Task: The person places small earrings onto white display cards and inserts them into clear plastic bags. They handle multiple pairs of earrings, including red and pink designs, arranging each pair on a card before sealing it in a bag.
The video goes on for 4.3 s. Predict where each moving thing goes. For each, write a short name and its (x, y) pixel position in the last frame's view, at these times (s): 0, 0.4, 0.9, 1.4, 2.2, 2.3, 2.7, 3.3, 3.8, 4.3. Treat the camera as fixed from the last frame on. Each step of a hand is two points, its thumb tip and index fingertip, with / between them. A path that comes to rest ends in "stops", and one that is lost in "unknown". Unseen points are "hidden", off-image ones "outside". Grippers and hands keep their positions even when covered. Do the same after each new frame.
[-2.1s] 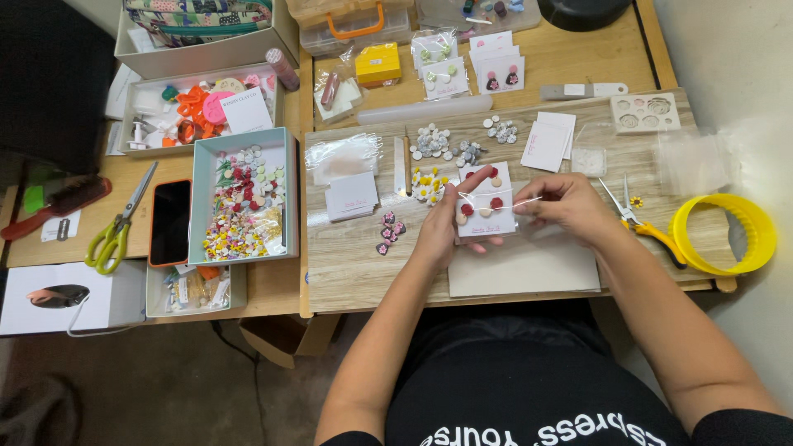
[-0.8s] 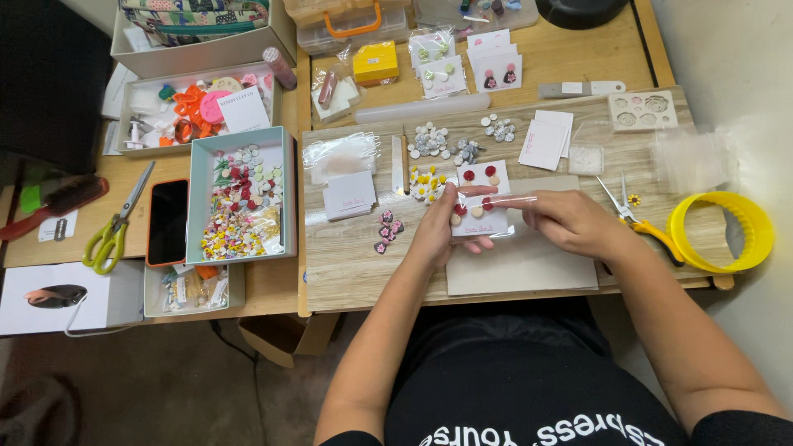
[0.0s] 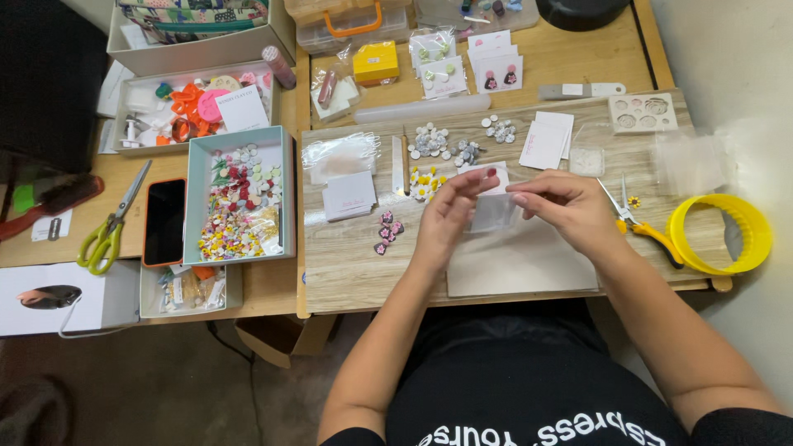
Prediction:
red earring card in clear bag: (491, 213) (495, 221) (504, 227) (511, 231) (508, 238) (506, 237) (510, 229) (502, 219) (510, 229) (502, 216)
left hand: (468, 201)/(483, 175) (483, 196)/(484, 189) (475, 201)/(477, 192) (478, 208)/(486, 202) (498, 211)/(487, 209) (501, 210)/(486, 210) (489, 211)/(486, 208) (472, 209)/(473, 200) (488, 215)/(478, 216) (480, 200)/(480, 193)
right hand: (517, 198)/(515, 191) (518, 196)/(516, 184) (524, 197)/(519, 180) (532, 196)/(528, 195) (532, 200)/(526, 211) (522, 207)/(519, 209) (523, 206)/(530, 188) (536, 194)/(523, 179) (516, 218)/(485, 196) (505, 209)/(511, 203)

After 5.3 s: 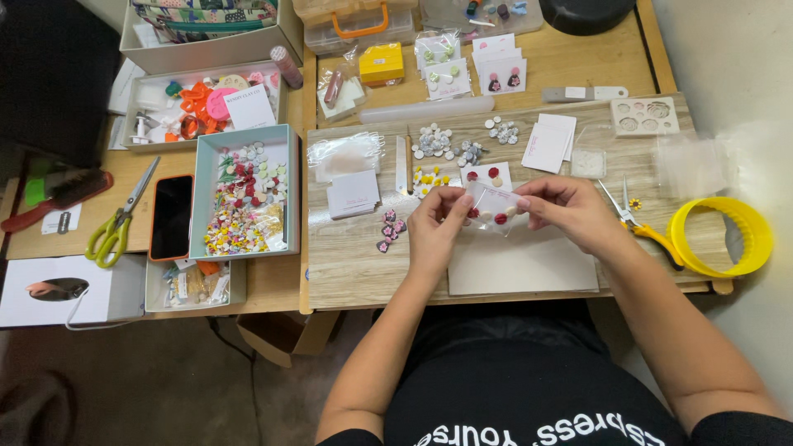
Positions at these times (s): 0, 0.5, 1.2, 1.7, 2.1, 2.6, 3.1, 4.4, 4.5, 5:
red earring card in clear bag: (492, 207) (492, 206) (482, 202) (490, 235) (473, 179) (444, 70) (442, 74) stops
white card with red earrings: (486, 176) (486, 176) (486, 176) (486, 176) (486, 176) (486, 176) (486, 176) (486, 176) (486, 176) (499, 185)
left hand: (467, 198)/(464, 196) (460, 198)/(463, 193) (472, 205)/(466, 196) (483, 219)/(482, 212) (451, 180)/(448, 171) (421, 71)/(415, 50) (424, 80)/(413, 52) (488, 193)/(470, 159) (489, 193)/(469, 160) (489, 199)/(483, 166)
right hand: (520, 202)/(516, 194) (516, 206)/(509, 192) (506, 219)/(504, 213) (495, 223)/(490, 205) (491, 172)/(486, 154) (464, 68)/(466, 45) (462, 69)/(463, 42) (518, 207)/(516, 183) (523, 210)/(522, 196) (516, 214)/(515, 204)

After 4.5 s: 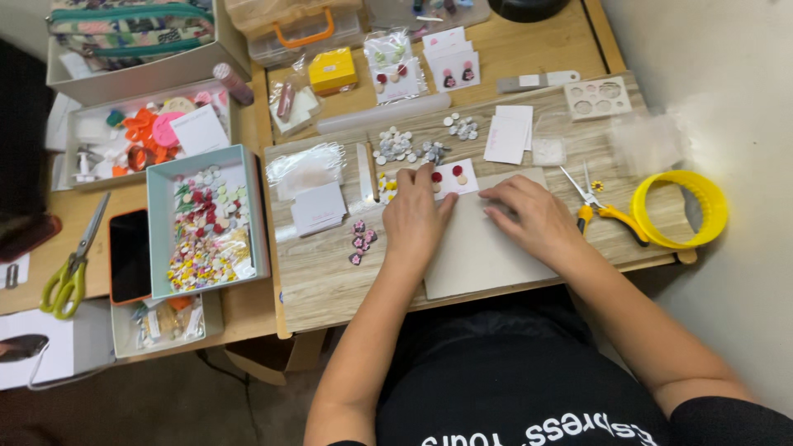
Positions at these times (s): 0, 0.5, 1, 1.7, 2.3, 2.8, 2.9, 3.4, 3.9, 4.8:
white card with red earrings: (454, 178) (462, 187) (471, 212) hidden hidden (467, 214) stops
small clear plastic bag: hidden hidden hidden hidden (663, 130) (482, 179) (456, 194) (427, 184) (429, 194) (444, 203)
left hand: (453, 197)/(429, 166) (453, 203)/(444, 170) (471, 208)/(451, 172) (532, 211)/(533, 201) (524, 213)/(525, 207) (462, 197)/(460, 174) (451, 197)/(451, 188) (435, 194)/(418, 171) (443, 196)/(424, 175) (447, 203)/(430, 179)
right hand: (488, 211)/(485, 196) (481, 215)/(479, 205) (516, 195)/(513, 186) (641, 158)/(651, 134) (679, 134)/(690, 103) (509, 180)/(514, 146) (490, 186)/(494, 155) (462, 209)/(463, 192) (461, 206)/(459, 206) (484, 180)/(483, 181)

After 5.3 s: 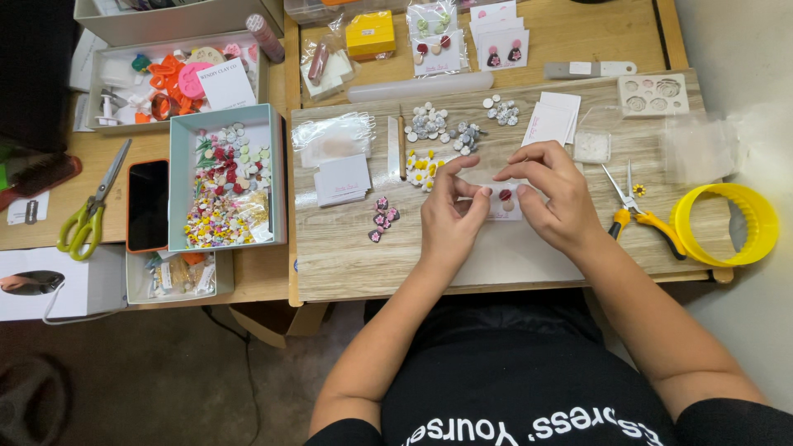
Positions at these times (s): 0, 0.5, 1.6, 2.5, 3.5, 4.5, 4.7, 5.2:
white card with red earrings: (501, 202) (501, 202) (501, 202) (501, 202) (502, 189) (504, 176) stops
small clear plastic bag: (486, 188) (485, 181) (477, 195) (443, 170) (458, 165) (476, 177) (476, 183) (487, 174)
left hand: (483, 193)/(471, 161) (493, 195)/(489, 163) (466, 173)/(465, 181) (454, 171)/(437, 147) (455, 172)/(441, 157) (452, 168)/(454, 167) (455, 171)/(453, 176) (454, 169)/(464, 157)
right hand: (522, 182)/(502, 176) (500, 174)/(506, 174) (507, 215)/(506, 222) (511, 197)/(517, 167) (527, 186)/(529, 173) (528, 176)/(533, 162) (527, 179)/(530, 167) (530, 174)/(533, 161)

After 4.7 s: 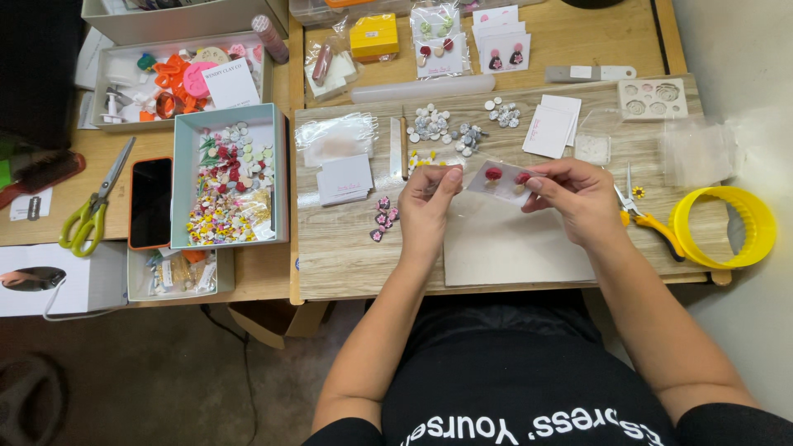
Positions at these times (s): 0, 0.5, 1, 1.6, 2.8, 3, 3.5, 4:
white card with red earrings: (503, 182) (504, 176) (507, 182) (508, 194) (509, 200) (508, 197) (513, 199) (500, 200)
small clear plastic bag: (477, 183) (488, 175) (497, 180) (500, 191) (502, 197) stops
left hand: (457, 171)/(454, 177) (455, 170)/(465, 158) (466, 173)/(468, 168) (470, 177)/(469, 179) (470, 175)/(468, 184) (471, 176)/(470, 183) (468, 178)/(465, 185) (456, 169)/(483, 179)
right hand: (527, 181)/(530, 168) (530, 175)/(533, 163) (533, 180)/(534, 170) (529, 196)/(517, 181) (533, 201)/(518, 190) (530, 193)/(511, 192) (533, 196)/(517, 186) (528, 198)/(518, 187)

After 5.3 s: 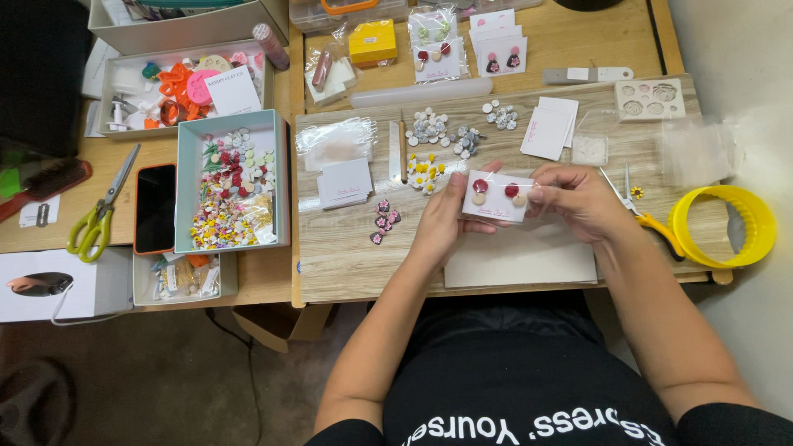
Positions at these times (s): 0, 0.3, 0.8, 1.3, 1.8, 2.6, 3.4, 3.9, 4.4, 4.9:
white card with red earrings: (496, 197) (494, 198) (490, 207) (496, 214) (507, 215) (504, 218) (512, 227) (504, 228) (507, 213) (496, 222)
small clear plastic bag: (502, 197) (501, 198) (510, 203) (509, 213) (505, 214) (507, 218) (517, 227) (509, 228) (511, 213) (498, 222)
left hand: (455, 168)/(495, 168) (459, 171)/(501, 185) (498, 202)/(502, 210) (494, 205)/(513, 195) (469, 181)/(476, 177) (483, 190)/(482, 176) (482, 199)/(491, 196) (502, 200)/(486, 202) (481, 203)/(483, 194) (474, 202)/(463, 195)
right hand: (527, 196)/(529, 196) (527, 197)/(531, 191) (522, 203)/(526, 177) (537, 214)/(525, 193) (532, 196)/(532, 189) (526, 186)/(524, 173) (539, 191)/(535, 194) (513, 203)/(523, 197) (535, 188)/(524, 171) (511, 216)/(488, 183)

